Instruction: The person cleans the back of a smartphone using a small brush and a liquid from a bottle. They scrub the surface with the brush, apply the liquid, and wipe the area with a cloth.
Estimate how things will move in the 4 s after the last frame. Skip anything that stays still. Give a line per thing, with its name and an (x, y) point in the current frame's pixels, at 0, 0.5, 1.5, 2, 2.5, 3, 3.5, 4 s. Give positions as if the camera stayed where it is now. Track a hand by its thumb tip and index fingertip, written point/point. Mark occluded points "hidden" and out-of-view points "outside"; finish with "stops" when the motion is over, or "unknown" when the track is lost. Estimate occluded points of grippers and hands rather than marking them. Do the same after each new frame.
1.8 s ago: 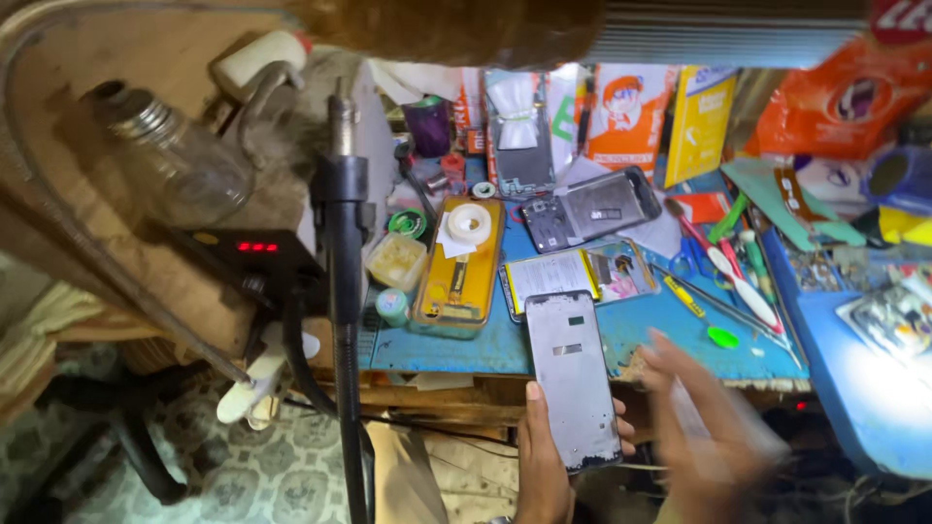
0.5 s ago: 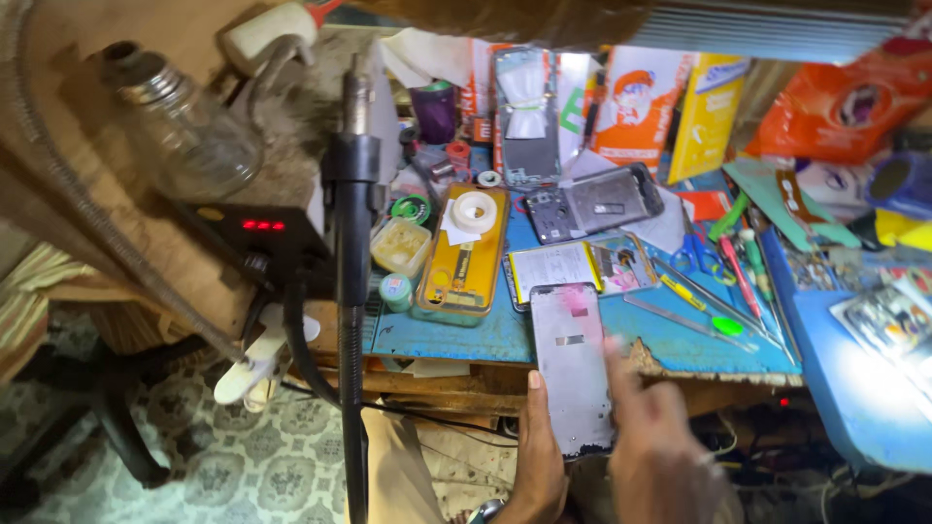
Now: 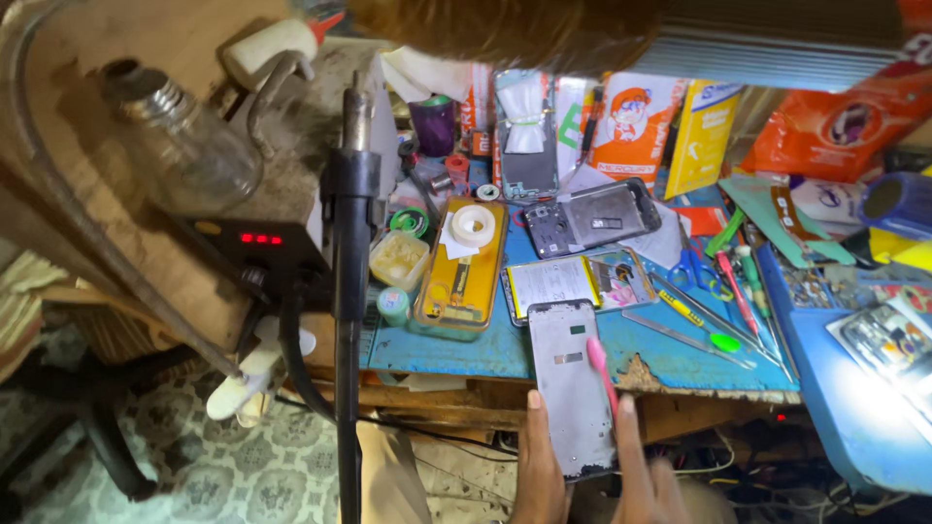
grey smartphone frame: (572, 389) (568, 383) (563, 370) (589, 455) (603, 458) (602, 440) stops
pink and white toothbrush: (612, 400) (606, 366) (605, 500) (737, 445) (683, 358) (641, 398) (604, 396) (622, 386)
left hand: (523, 398)/(557, 382) (525, 392)/(557, 378) (520, 379)/(592, 370) (603, 449)/(577, 353) (597, 397)/(606, 377) (587, 375)/(593, 359) stops
right hand: (632, 443)/(624, 376) (624, 437)/(613, 367) (598, 489)/(608, 438) (678, 470)/(666, 425) (639, 393)/(637, 362) (659, 443)/(648, 392) (647, 459)/(615, 396) (670, 475)/(637, 400)

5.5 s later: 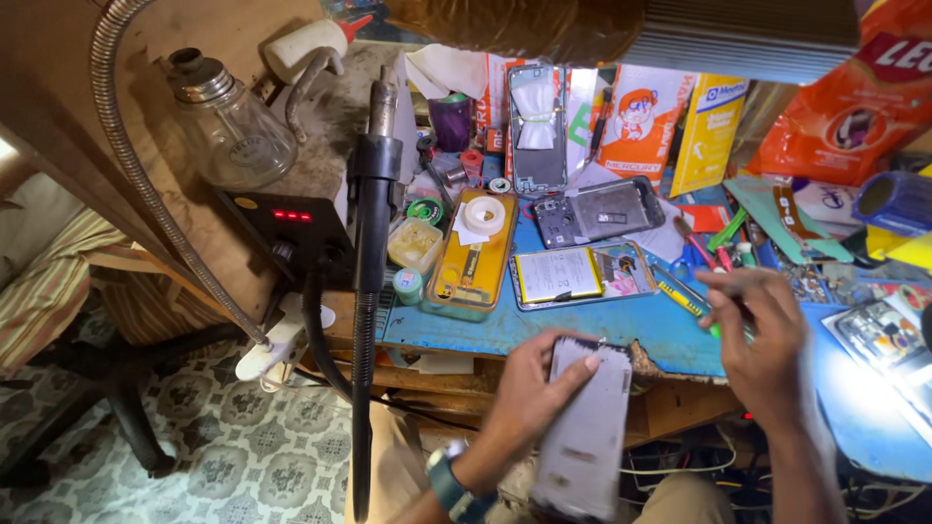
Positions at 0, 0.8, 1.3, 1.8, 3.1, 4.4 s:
grey smartphone frame: (584, 429) (548, 339) stops
left hand: (596, 363)/(594, 346) (598, 357)/(583, 292) (598, 361)/(594, 315) stops
right hand: (717, 296)/(708, 275) (648, 375)/(640, 352) (642, 380)/(637, 351) (640, 388)/(634, 350) (646, 386)/(633, 347) (649, 395)/(634, 349)

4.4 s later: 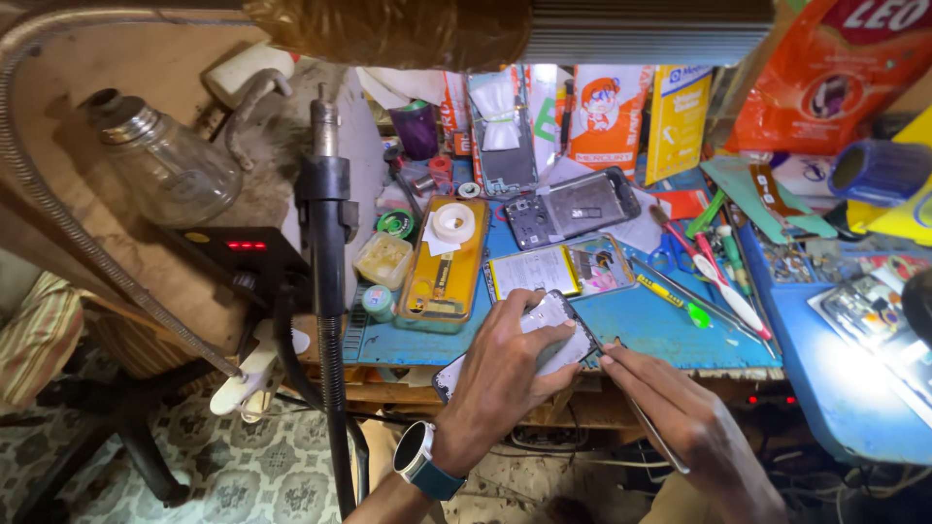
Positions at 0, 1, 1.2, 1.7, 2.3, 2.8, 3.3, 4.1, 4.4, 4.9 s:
thin metal scraper tool: (651, 424) (624, 400) (602, 396) (611, 393) (605, 403) (631, 386) (621, 397) (610, 392) (593, 398) (590, 394)
left hand: (569, 369)/(569, 326) (579, 389)/(573, 335) (578, 393)/(574, 334) stops
right hand: (633, 399)/(613, 354) (603, 373)/(603, 343) (598, 377)/(590, 334) (613, 368)/(599, 332) (601, 380)/(597, 348) (610, 364)/(592, 331) (607, 373)/(602, 344) (612, 378)/(592, 334) (604, 381)/(592, 336) (600, 370)/(589, 336)

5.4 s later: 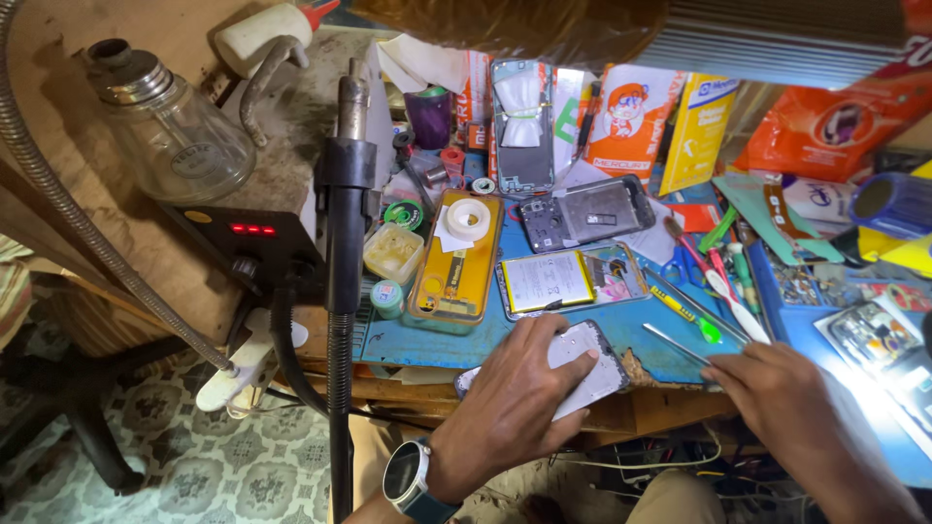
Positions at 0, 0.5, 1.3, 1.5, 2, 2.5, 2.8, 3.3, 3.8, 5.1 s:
grey smartphone frame: (543, 377) (541, 381) (541, 375) (539, 378) (544, 380) (539, 377) (540, 379) (539, 377) (547, 375) (584, 410)
pink and white toothbrush: (717, 282) (715, 276) (611, 385) (604, 386) (634, 390) (623, 377) (600, 381) (610, 392) (742, 296) (757, 305)
left hand: (578, 421)/(591, 352) (575, 423)/(582, 359) (568, 421)/(579, 358) (572, 416)/(578, 358) (572, 421)/(581, 360) (568, 412)/(576, 353) (573, 411)/(576, 354) (574, 409)/(579, 353) (584, 411)/(581, 353) (542, 362)/(528, 325)
right hand: (703, 378)/(715, 370) (733, 291)/(746, 285) (650, 426)/(628, 379) (639, 442)/(617, 383) (646, 463)/(639, 389) (660, 438)/(635, 382) (631, 446)/(605, 387) (640, 453)/(613, 393) (765, 319)/(753, 287) (705, 351)/(709, 336)

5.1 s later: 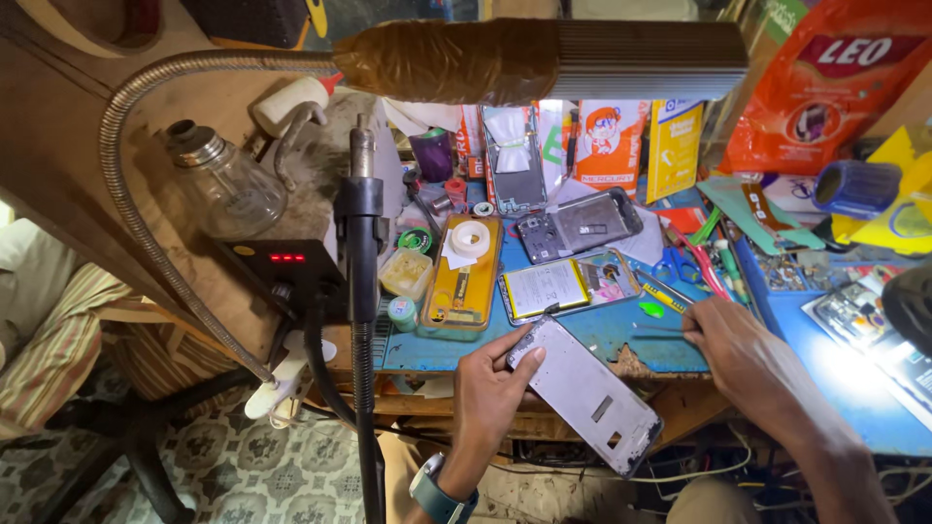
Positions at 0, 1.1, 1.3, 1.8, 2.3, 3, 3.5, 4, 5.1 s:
grey smartphone frame: (582, 396) (572, 354) (569, 363) (594, 389) (596, 386) (586, 398) (579, 371) (570, 366) (619, 370)
thin metal scraper tool: (673, 333) (700, 300) (700, 300) (700, 300) (700, 300) hidden hidden hidden hidden
clear spray bottle: hidden hidden hidden (683, 485) (675, 489) (654, 391) (655, 402) (648, 398) (682, 437)
left hand: (541, 353)/(528, 324) (521, 357)/(505, 333) (513, 358)/(485, 321) (560, 335)/(556, 308) (562, 332)/(556, 306) (584, 351)/(583, 318) (569, 321)/(560, 288) (554, 312)/(545, 276) (574, 390)/(582, 354)
right hand: (689, 336)/(692, 322) (628, 386)/(643, 361) (629, 401)/(649, 373) (650, 475)/(693, 435) (644, 477)/(683, 434) (626, 395)/(645, 323) (629, 405)/(646, 340) (621, 401)/(636, 335) (645, 428)/(689, 349)

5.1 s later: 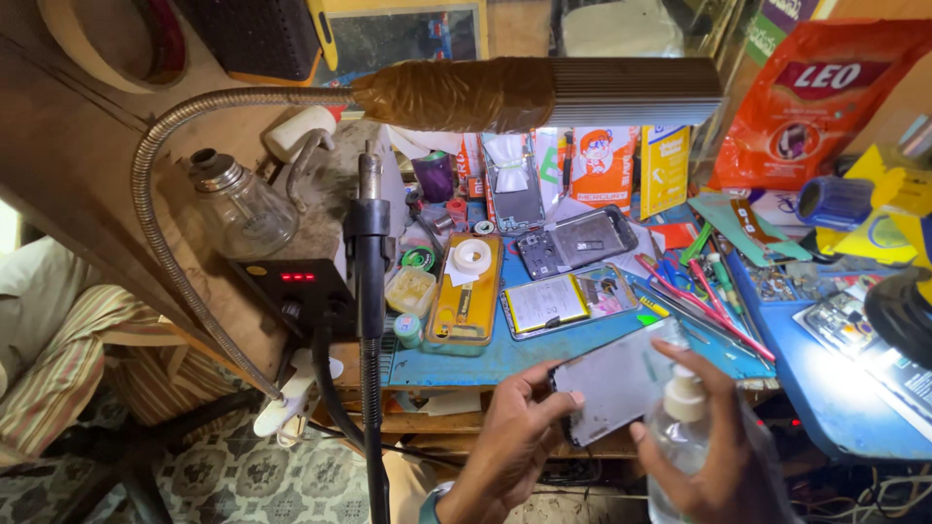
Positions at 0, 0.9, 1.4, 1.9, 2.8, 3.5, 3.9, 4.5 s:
grey smartphone frame: (619, 381) (579, 325) (590, 342) (606, 360) (623, 398) (561, 405) (576, 424) (520, 372)
clear spray bottle: (681, 444) (652, 455) (666, 441) (689, 415) (714, 391) (669, 420) (648, 407) (690, 506)
left hand: (577, 402)/(583, 367) (577, 374)/(554, 365) (581, 387)/(563, 371) (591, 404)/(572, 386) (594, 442)/(582, 420) (558, 355)/(542, 322) (585, 367)/(575, 339) (501, 321)/(492, 295)
right hand: (646, 437)/(683, 359) (623, 454)/(649, 392) (637, 430)/(661, 380) (660, 409)/(684, 352) (676, 379)/(707, 321) (631, 418)/(666, 345) (620, 399)/(637, 334) (654, 485)/(685, 412)

